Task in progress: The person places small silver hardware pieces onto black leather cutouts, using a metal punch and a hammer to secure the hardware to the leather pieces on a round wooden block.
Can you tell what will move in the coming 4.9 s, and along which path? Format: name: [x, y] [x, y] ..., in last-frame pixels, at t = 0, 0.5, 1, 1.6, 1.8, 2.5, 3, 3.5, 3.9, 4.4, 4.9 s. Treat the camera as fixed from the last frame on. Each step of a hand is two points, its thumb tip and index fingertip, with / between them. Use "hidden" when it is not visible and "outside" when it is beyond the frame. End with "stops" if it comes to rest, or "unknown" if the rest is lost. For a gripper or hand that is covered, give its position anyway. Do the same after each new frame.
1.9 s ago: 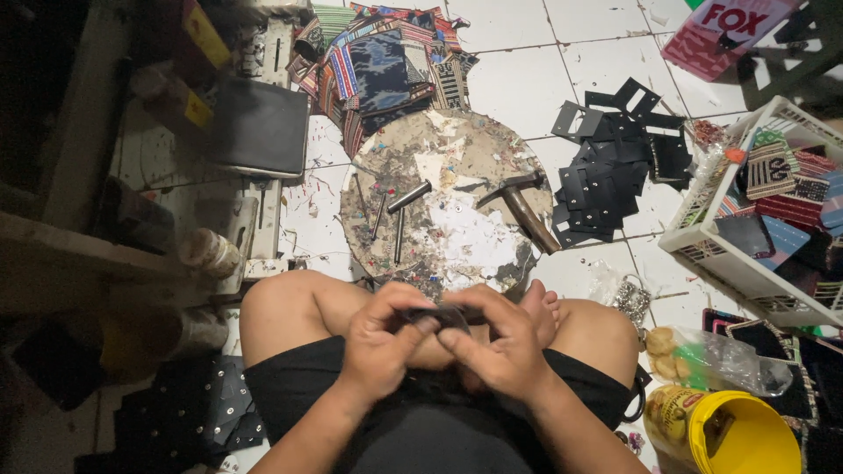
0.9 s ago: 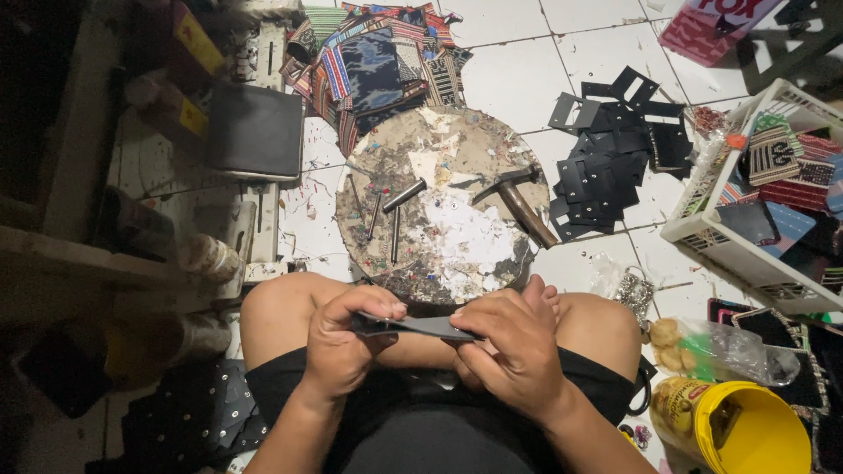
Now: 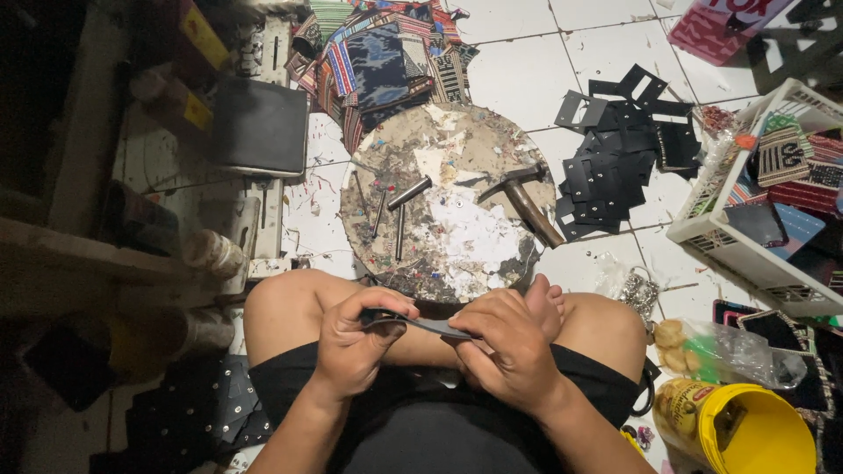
black leather cutout with snaps: [419, 324] [419, 298] [415, 305] [435, 329] [439, 331] [450, 330] [415, 294] [444, 314] [434, 327] [378, 332] [169, 439]
left hand: [403, 325]/[404, 313] [389, 286]/[393, 272] [409, 294]/[418, 288] [428, 314]/[432, 282] [431, 319]/[437, 284] [442, 329]/[463, 322] [417, 303]/[415, 279] [447, 329]/[409, 318] [434, 353]/[441, 382] [368, 349]/[367, 329] [199, 433]/[168, 440]
right hand: [458, 332]/[452, 323] [455, 321]/[452, 300] [455, 322]/[440, 307] [451, 329]/[449, 309] [453, 327]/[449, 312] [459, 327]/[465, 339] [431, 351]/[443, 337] [455, 338]/[473, 358] [460, 341]/[475, 351] [450, 339]/[447, 326] [458, 332]/[457, 323]

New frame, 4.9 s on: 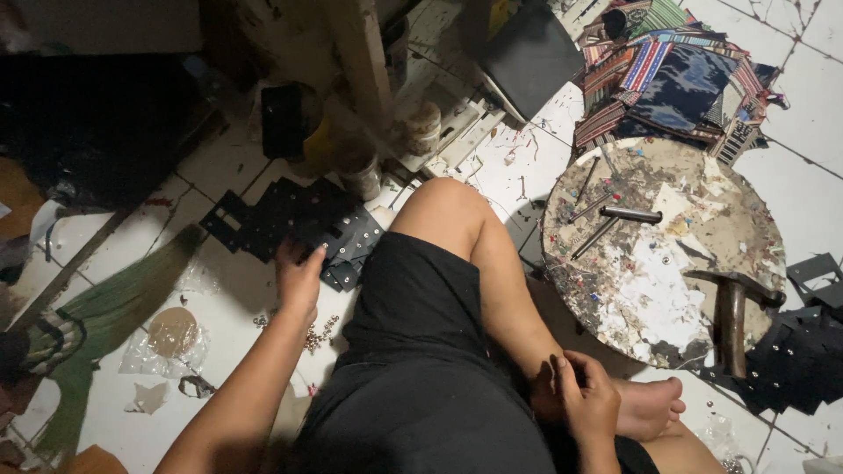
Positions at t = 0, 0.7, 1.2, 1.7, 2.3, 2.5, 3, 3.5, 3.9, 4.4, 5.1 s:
black leather cutout with snaps: hidden hidden hidden [772, 374] [791, 370] [804, 376] [720, 342] [621, 301] stops
left hand: [322, 249]/[297, 234] [422, 256]/[411, 222] [729, 471]/[757, 448] [620, 376]/[628, 407] [649, 378]/[660, 409] [579, 352]/[576, 362] [440, 250]/[432, 220] stops
right hand: [564, 363]/[566, 355] [609, 404]/[655, 384] [643, 418]/[670, 409] [759, 367]/[788, 382] [781, 370]/[788, 380] [798, 386]/[794, 388] [838, 391]/[836, 389] [664, 305]/[671, 293] [663, 262]/[663, 257] [711, 304]/[714, 298] [716, 349]/[711, 327]

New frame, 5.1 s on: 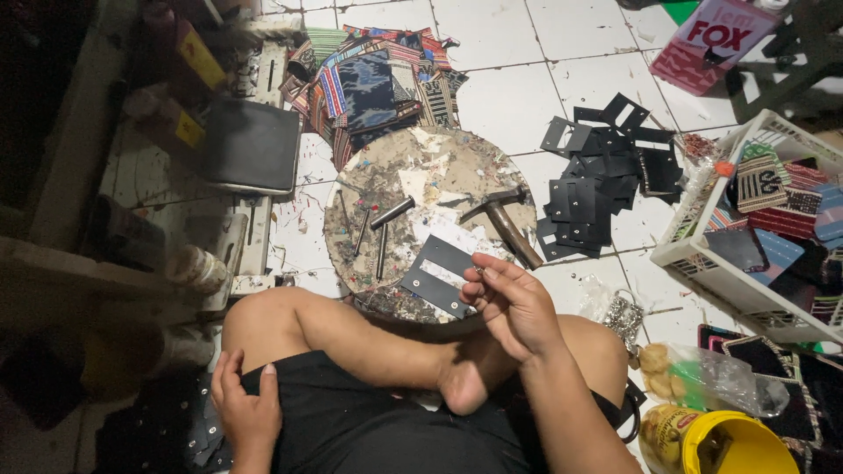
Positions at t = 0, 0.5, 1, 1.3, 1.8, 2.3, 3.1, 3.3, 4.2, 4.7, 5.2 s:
black leather cutout with snaps: [443, 275] [443, 275] [444, 272] [441, 290] [436, 334] [443, 358] [433, 265] [436, 254] [432, 267] stops
small silver snap piece: [479, 271] [475, 286] [496, 298] [507, 295] [494, 299] [474, 327] hidden hidden hidden hidden hidden
left hand: [267, 370]/[240, 351] [309, 361]/[287, 338] [483, 335]/[480, 274] [457, 320]/[470, 297] [420, 293]/[414, 296] [423, 322]/[415, 326] [411, 304]/[410, 296] [377, 327]/[376, 321] outside outside outside
right hand: [486, 275]/[474, 260] [478, 299]/[474, 278] [498, 310]/[499, 288] [516, 301]/[518, 288] [500, 308]/[501, 293] [477, 333]/[482, 324] [469, 266]/[460, 255] [469, 277]/[460, 262] [499, 300]/[504, 301] [498, 318]/[501, 310] [496, 324]/[499, 316]

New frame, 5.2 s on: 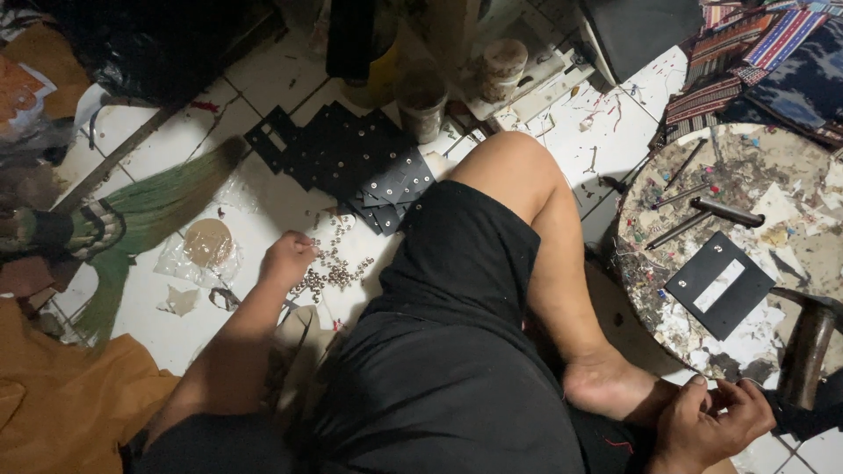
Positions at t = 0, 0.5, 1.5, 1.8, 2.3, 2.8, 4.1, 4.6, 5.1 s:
black leather cutout with snaps: [719, 286] [719, 286] [719, 286] [719, 286] [719, 286] [719, 286] [719, 286] [719, 286] [739, 286]
small silver snap piece: hidden hidden hidden hidden hidden [290, 269] hidden [652, 375] hidden
left hand: [315, 249]/[310, 248] [312, 242]/[324, 236] [290, 252]/[297, 249] [293, 249]/[296, 250] [297, 243]/[295, 244] [288, 270]/[290, 262] [403, 230]/[398, 225] [646, 372]/[649, 366] [746, 309]/[770, 298]
right hand: [703, 383]/[723, 385] [704, 385]/[722, 386] [705, 391]/[720, 386] [702, 385]/[720, 386] [706, 389]/[722, 386] [710, 391]/[724, 389] [668, 388]/[685, 385] [655, 390]/[662, 380] [690, 417]/[691, 411]

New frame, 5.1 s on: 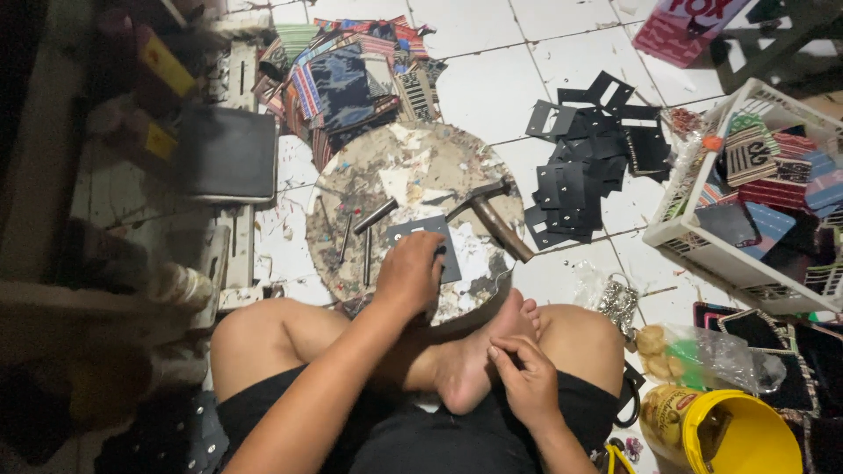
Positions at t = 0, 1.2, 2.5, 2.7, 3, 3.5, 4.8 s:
black leather cutout with snaps: [424, 249] [406, 255] [411, 250] [411, 249] [411, 250] [412, 251] [410, 258]
left hand: [438, 260]/[439, 239] [437, 270]/[437, 239] [415, 265]/[424, 251] [413, 263]/[422, 251] [414, 265]/[422, 253] [418, 270]/[426, 254] [445, 327]/[432, 291]
right hand: [494, 352]/[493, 346] [492, 347]/[491, 340] [428, 266]/[430, 261] [429, 266]/[431, 262] [429, 264]/[432, 260] [430, 264]/[434, 261] [442, 253]/[444, 242]

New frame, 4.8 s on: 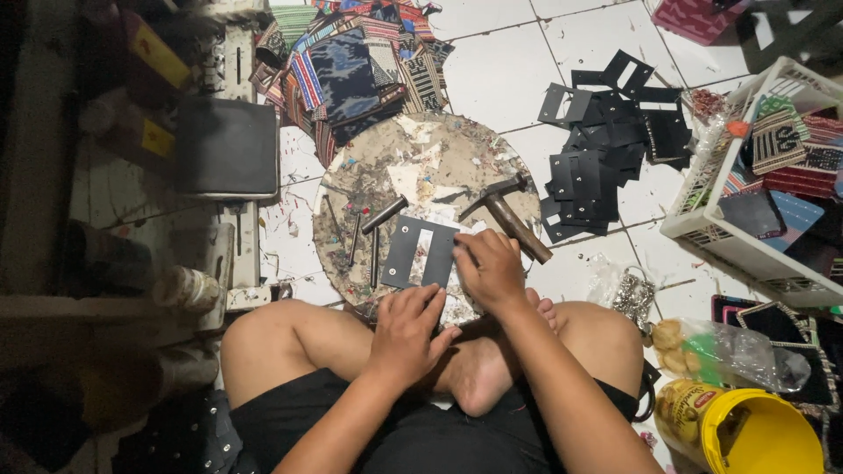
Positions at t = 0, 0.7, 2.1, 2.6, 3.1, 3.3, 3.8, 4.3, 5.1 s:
left hand: [459, 329]/[445, 292] [467, 322]/[445, 276] outside outside outside outside outside outside [417, 385]/[411, 384]
right hand: [454, 251]/[456, 239] [443, 251]/[446, 231] [539, 291]/[546, 289] [541, 272]/[554, 277] [539, 278]/[551, 284] [538, 279]/[549, 286] [531, 287]/[540, 294] [536, 295]/[539, 294] [415, 428]/[413, 422]

